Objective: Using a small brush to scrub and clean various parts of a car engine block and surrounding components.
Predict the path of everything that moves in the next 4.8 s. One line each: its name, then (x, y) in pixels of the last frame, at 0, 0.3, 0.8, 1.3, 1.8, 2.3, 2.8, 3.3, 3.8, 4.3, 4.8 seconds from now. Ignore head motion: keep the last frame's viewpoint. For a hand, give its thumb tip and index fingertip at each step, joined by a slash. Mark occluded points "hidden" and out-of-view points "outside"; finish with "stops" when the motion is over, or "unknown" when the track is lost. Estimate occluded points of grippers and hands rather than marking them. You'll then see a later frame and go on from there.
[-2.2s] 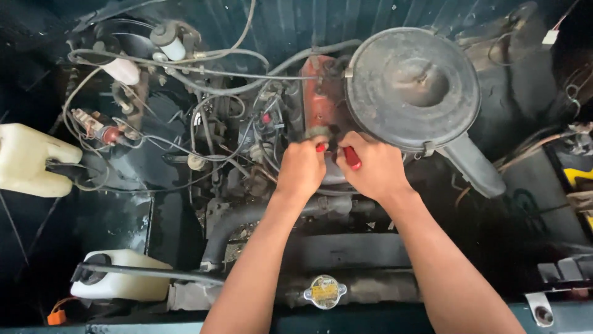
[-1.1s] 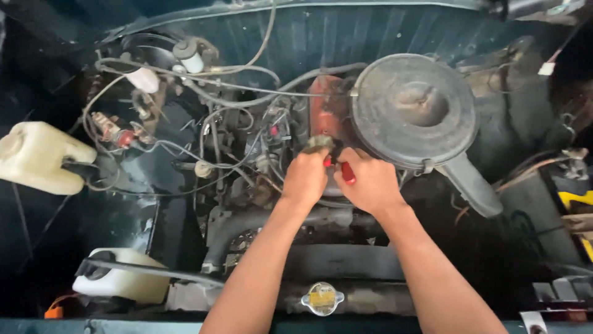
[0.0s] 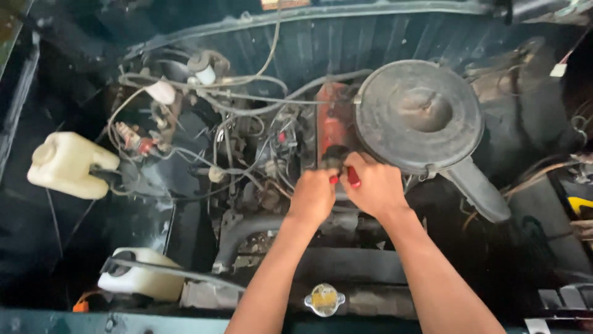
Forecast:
red-handled brush with pale bristles: (334, 174) (334, 184) (316, 160) (311, 157) (311, 157) (309, 155) (310, 155) (308, 155) (313, 155) (311, 156) (316, 159)
red-handled brush with dark bristles: (351, 173) (352, 175) (344, 177) (346, 173) (356, 174) (362, 166) (356, 165) (368, 166) (359, 168) (358, 166) (356, 163)
left hand: (334, 184)/(339, 177) (332, 192)/(337, 186) (326, 156)/(325, 150) (322, 152)/(322, 144) (322, 153)/(321, 146) (319, 151)/(318, 146) (320, 152)/(319, 145) (319, 151)/(318, 145) (325, 151)/(322, 144) (323, 152)/(320, 142) (326, 155)/(324, 145)
right hand: (347, 177)/(350, 169) (350, 179)/(350, 172) (337, 180)/(335, 172) (335, 173)/(334, 166) (344, 175)/(342, 170) (355, 168)/(352, 160) (351, 169)/(344, 161) (365, 165)/(355, 163) (352, 169)/(348, 163) (354, 169)/(346, 158) (347, 164)/(343, 158)

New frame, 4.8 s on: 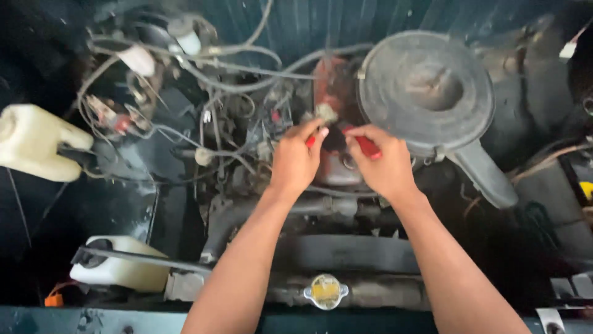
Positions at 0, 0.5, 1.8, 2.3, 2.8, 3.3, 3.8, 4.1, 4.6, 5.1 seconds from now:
red-handled brush with pale bristles: (314, 135) (319, 136) (315, 143) (323, 143) (324, 143) (321, 145) (320, 144) (312, 141) (303, 128) (309, 131)
red-handled brush with dark bristles: (359, 140) (363, 145) (342, 170) (345, 172) (365, 163) (352, 148) (348, 155) (351, 150) (350, 152) (344, 158)
left hand: (326, 131)/(323, 120) (329, 135)/(329, 126) (325, 144)/(328, 139) (330, 144)/(334, 127) (330, 149)/(325, 147) (326, 147)/(328, 140) (330, 143)/(333, 135) (320, 145)/(324, 143) (311, 122)/(310, 111) (320, 128)/(317, 119)
right hand: (349, 141)/(344, 135) (349, 137)/(347, 137) (331, 165)/(348, 174) (328, 158)/(352, 183) (347, 140)/(365, 165) (341, 144)/(344, 141) (339, 148)/(342, 146) (342, 145)/(345, 145) (346, 154)/(339, 151) (334, 161)/(328, 157)

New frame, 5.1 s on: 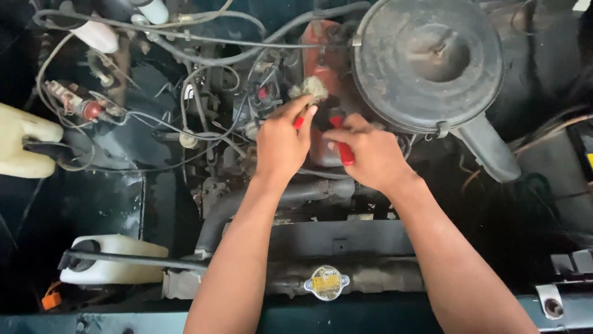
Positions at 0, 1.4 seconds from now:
red-handled brush with dark bristles: (342, 141) (347, 128)
right hand: (331, 145)/(325, 141) (345, 138)/(337, 126)

